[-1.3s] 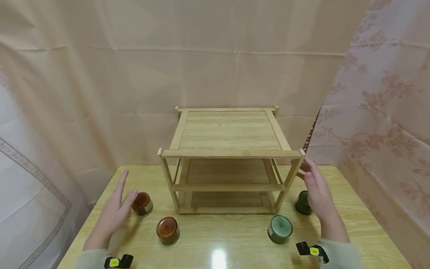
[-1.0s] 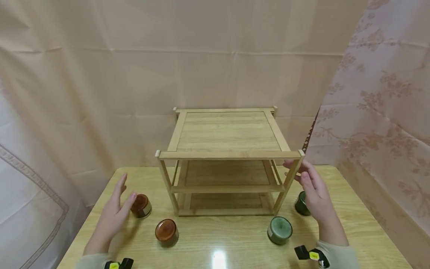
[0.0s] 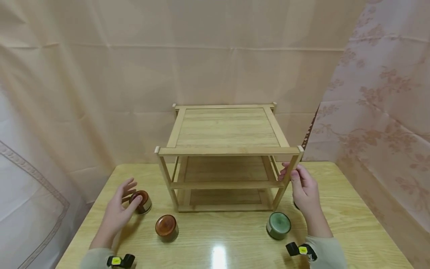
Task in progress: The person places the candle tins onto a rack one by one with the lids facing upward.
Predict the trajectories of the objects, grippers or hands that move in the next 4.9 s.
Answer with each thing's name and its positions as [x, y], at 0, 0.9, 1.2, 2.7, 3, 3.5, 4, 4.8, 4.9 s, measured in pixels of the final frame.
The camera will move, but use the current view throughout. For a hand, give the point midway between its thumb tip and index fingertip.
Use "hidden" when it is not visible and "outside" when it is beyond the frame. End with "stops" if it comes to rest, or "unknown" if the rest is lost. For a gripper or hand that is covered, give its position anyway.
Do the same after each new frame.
dark amber candle jar with silver lid: [142, 202] [142, 202] [140, 201] [140, 202] [138, 199] [135, 194] [136, 191] [135, 178] [134, 176]
left hand: [138, 187] [143, 194] [143, 194] [146, 201] [144, 199] [140, 194] [142, 190] [140, 177] [140, 174]

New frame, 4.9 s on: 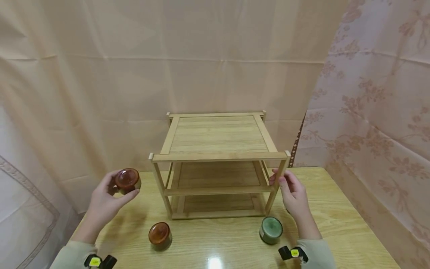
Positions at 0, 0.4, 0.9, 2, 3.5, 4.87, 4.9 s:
dark amber candle jar with silver lid: [128, 182] [130, 173] [129, 165] [127, 150] [137, 135] [177, 132] [177, 133]
left hand: [134, 180] [136, 173] [130, 163] [132, 148] [138, 132] [181, 129] [181, 129]

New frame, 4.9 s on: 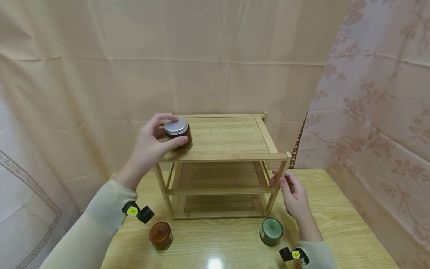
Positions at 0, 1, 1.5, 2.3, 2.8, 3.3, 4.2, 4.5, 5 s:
left hand: [183, 129] [187, 133] [187, 134] [178, 132] [157, 138] [146, 171] [164, 214] [164, 222] [167, 228]

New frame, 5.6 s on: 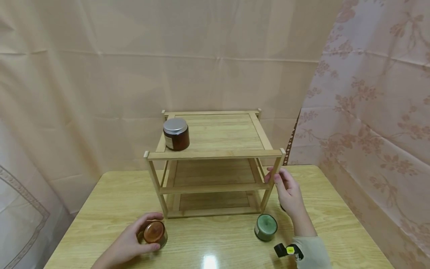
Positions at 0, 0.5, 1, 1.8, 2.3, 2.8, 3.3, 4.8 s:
orange amber candle jar with silver lid: [155, 234] [155, 234] [156, 234] [155, 234] [152, 231] [150, 227] [146, 223] [141, 216]
left hand: [162, 229] [162, 230] [163, 232] [162, 232] [160, 229] [158, 225] [153, 220] [146, 215]

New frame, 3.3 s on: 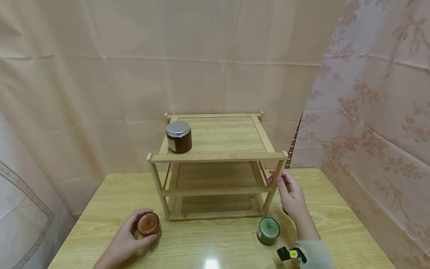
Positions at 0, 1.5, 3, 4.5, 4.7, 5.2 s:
orange amber candle jar with silver lid: [148, 226] [144, 218] [131, 205] [126, 187] [125, 185] [123, 183]
left hand: [155, 222] [148, 217] [136, 203] [129, 187] [129, 185] [129, 182]

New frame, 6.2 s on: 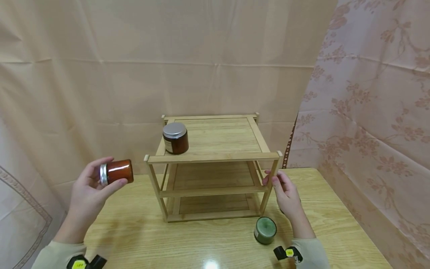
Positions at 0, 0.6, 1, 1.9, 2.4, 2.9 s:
orange amber candle jar with silver lid: [117, 173] [117, 166] [119, 161] [130, 137] [143, 121] [159, 107]
left hand: [120, 169] [121, 164] [122, 158] [130, 132] [144, 112] [164, 98]

